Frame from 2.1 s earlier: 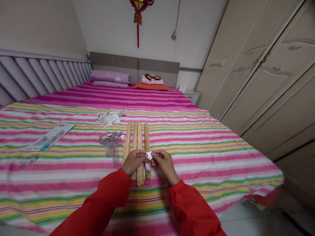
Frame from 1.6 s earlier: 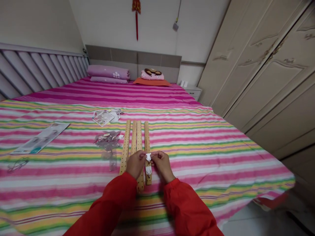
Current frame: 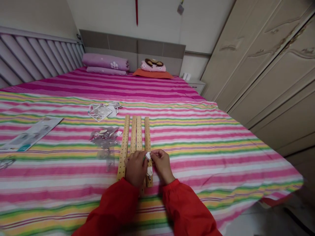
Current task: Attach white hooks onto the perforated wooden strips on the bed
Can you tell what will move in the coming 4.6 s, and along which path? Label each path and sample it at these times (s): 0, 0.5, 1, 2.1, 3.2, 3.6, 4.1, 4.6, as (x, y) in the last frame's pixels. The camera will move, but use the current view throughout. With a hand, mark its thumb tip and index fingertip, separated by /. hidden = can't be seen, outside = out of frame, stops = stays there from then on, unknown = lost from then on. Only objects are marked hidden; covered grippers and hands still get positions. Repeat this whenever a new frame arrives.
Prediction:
white hook: (119, 134) (119, 134) (119, 134) (119, 133) (110, 126) (129, 144) (148, 154) (150, 147)
left hand: (145, 158)/(147, 153) (145, 159)/(148, 154) (145, 158)/(149, 154) (117, 135)/(119, 136) (110, 128)/(109, 127) (128, 149)/(128, 145) (148, 158)/(147, 155) (149, 147)/(147, 145)
right hand: (150, 153)/(152, 154) (150, 152)/(152, 154) (149, 152)/(152, 153) (153, 151)/(152, 154) (153, 151)/(152, 154) (153, 152)/(152, 152) (152, 154)/(151, 154) (153, 146)/(153, 147)

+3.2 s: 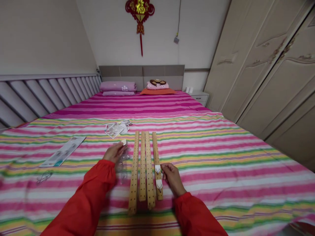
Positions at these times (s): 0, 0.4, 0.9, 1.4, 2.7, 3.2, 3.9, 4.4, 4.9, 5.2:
perforated wooden strip with hooks: (157, 161) (156, 162) (157, 161) (157, 161) (157, 161) (157, 161) (157, 161) (157, 161) (158, 169) (158, 169)
white hook: (124, 142) (140, 158) (157, 167) (159, 160) (157, 157) (156, 158) (157, 159) (157, 158) (158, 164) (158, 164)
left hand: (124, 144)/(123, 143) (140, 162)/(140, 159) (158, 170)/(156, 167) (158, 160)/(156, 158) (154, 156)/(156, 155) (154, 157)/(156, 157) (153, 164)/(157, 157) (152, 165)/(157, 154) (153, 170)/(156, 158) (134, 152)/(136, 150)
right hand: (162, 164)/(161, 167) (162, 165)/(161, 165) (160, 166)/(159, 166) (161, 158)/(161, 160) (158, 155)/(160, 157) (157, 155)/(161, 157) (157, 155)/(160, 157) (159, 154)/(160, 158) (160, 160)/(161, 166) (162, 161)/(163, 168)

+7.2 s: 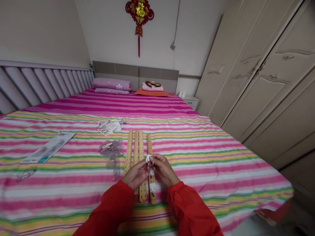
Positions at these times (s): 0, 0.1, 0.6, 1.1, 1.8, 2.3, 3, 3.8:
white hook: (148, 159) (150, 155) (152, 144) (152, 144) (152, 145) (152, 146) (151, 146) (150, 154)
left hand: (148, 160)/(149, 157) (148, 157)/(148, 156) (151, 148)/(149, 148) (148, 150)/(148, 149) (149, 150)/(149, 150) (149, 152)/(150, 151) (149, 153)/(150, 152) (146, 161)/(150, 152)
right hand: (150, 157)/(150, 157) (151, 156)/(151, 156) (151, 147)/(153, 148) (151, 148)/(152, 149) (151, 149)/(153, 150) (150, 149)/(153, 149) (151, 151)/(153, 150) (153, 151)/(152, 155)

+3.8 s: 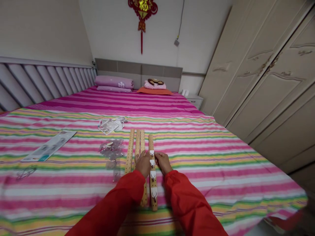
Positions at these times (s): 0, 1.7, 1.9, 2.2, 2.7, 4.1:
perforated wooden strip with hooks: (153, 168) (153, 178) stops
white hook: hidden (103, 136) (114, 142) (134, 153) (149, 160) (152, 151)
left hand: (147, 162)/(151, 152) (105, 133)/(104, 135) unknown
right hand: (154, 152)/(153, 156) (156, 159)/(155, 163) (156, 159)/(155, 163) (157, 159)/(156, 160) (149, 164)/(148, 156) (154, 149)/(156, 150)

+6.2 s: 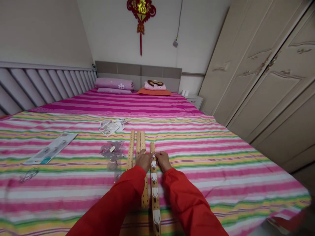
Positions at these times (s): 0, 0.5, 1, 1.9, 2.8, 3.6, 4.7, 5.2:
perforated wooden strip with hooks: (155, 184) (155, 195) stops
white hook: (112, 149) (112, 149) (111, 147) (144, 173) (150, 181) (152, 165) (154, 149) (153, 150)
left hand: (152, 158)/(155, 156) (141, 156)/(141, 152) (116, 151)/(115, 147) (146, 156)/(146, 153) (148, 185)/(153, 178) (151, 167)/(150, 160) (154, 149)/(152, 147) (151, 150)/(152, 148)
right hand: (155, 153)/(156, 156) (156, 158)/(157, 164) (156, 156)/(158, 164) (152, 157)/(150, 158) (157, 164)/(158, 165) (155, 166)/(152, 162) (155, 148)/(157, 151) unknown

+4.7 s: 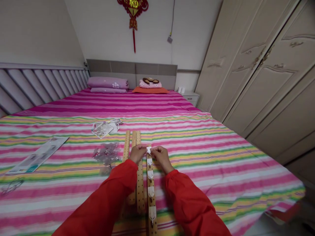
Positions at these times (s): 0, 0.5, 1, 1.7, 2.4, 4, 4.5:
perforated wooden strip with hooks: (152, 200) (152, 200) (152, 200) (152, 200) (152, 200) (153, 196) (167, 184)
left hand: (149, 150)/(148, 148) (147, 151)/(148, 149) (145, 151)/(148, 149) (146, 154)/(149, 151) (146, 155)/(151, 154) (134, 161)/(135, 152) unknown

